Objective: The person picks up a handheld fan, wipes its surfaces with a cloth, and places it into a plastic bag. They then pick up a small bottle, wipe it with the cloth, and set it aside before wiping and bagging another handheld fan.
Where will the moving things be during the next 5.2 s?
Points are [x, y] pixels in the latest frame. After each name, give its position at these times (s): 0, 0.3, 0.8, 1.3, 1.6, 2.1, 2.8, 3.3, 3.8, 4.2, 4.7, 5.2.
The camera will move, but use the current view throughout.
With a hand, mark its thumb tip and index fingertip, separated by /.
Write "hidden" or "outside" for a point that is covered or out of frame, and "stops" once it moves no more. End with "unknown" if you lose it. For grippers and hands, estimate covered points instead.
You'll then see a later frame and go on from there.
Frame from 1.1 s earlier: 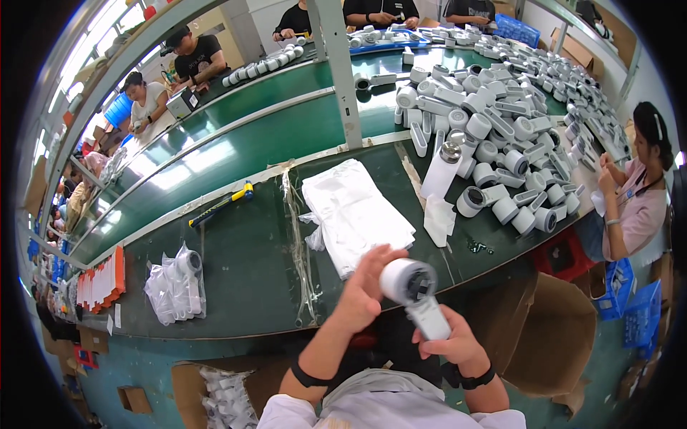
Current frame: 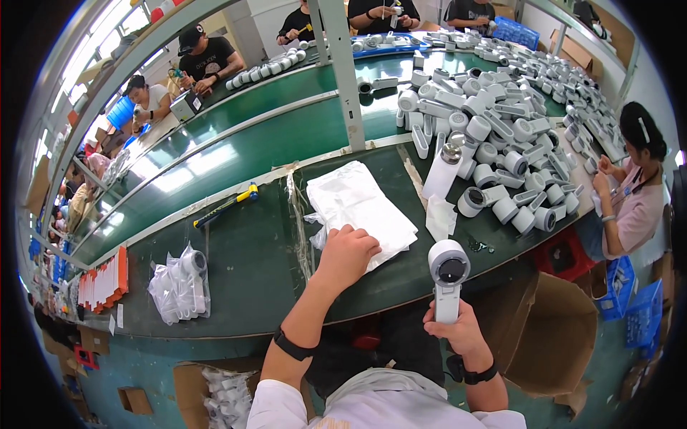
white handheld fan: [448, 277] [444, 269] [449, 230] [462, 257] [439, 311] [423, 300] [420, 288] [422, 272] [402, 270] [401, 277] [409, 265] [411, 255]
clear plastic bag: [363, 212] [363, 215] [374, 228] [380, 234] [395, 237] [391, 237] [388, 240] [398, 242] [391, 245] [390, 251] [401, 244] [408, 252]
left hand: [377, 250]/[373, 249] [380, 247]/[380, 244] [398, 270]/[401, 266] [388, 258]/[395, 263] [405, 255]/[411, 261] [401, 267]/[402, 263] [416, 291]/[416, 286] [425, 292]/[421, 287] [409, 286]/[406, 282] [403, 281]/[396, 272] [396, 291]/[396, 284] [395, 307]/[396, 301]
right hand: [428, 327]/[433, 305] [421, 314]/[425, 292] [418, 267]/[427, 255] [453, 287]/[457, 271] [449, 334]/[451, 305] [436, 320]/[428, 292] [419, 304]/[426, 269] [424, 290]/[439, 256] [408, 291]/[421, 254] [407, 292]/[426, 250] [408, 278]/[417, 260] [410, 273]/[417, 256]

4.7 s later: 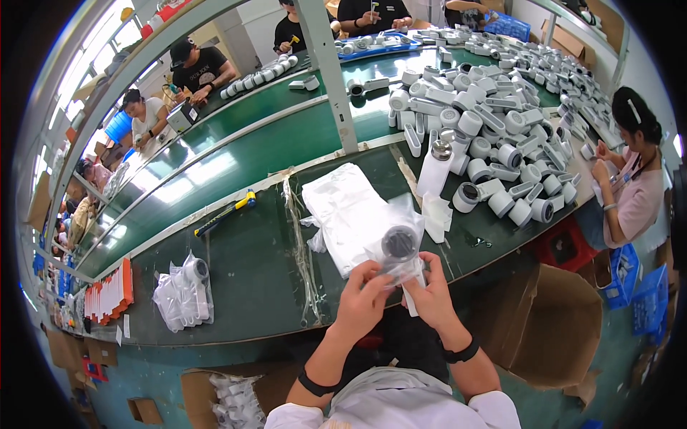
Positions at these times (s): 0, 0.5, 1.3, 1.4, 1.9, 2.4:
white handheld fan: [405, 263] [406, 253] [318, 274] [289, 279] [216, 277] [212, 281]
clear plastic bag: [395, 242] [403, 250] [321, 270] [296, 273] [216, 275] [212, 280]
left hand: [393, 290]/[392, 282] [394, 305]/[394, 300] [321, 276]/[323, 267] [298, 283]/[294, 273] [221, 293]/[212, 295] [166, 300]/[160, 308]
right hand: [404, 276]/[414, 258] [407, 271]/[413, 253] [378, 282]/[374, 280] [364, 291]/[361, 290] [367, 283]/[369, 286] [371, 283]/[373, 287]

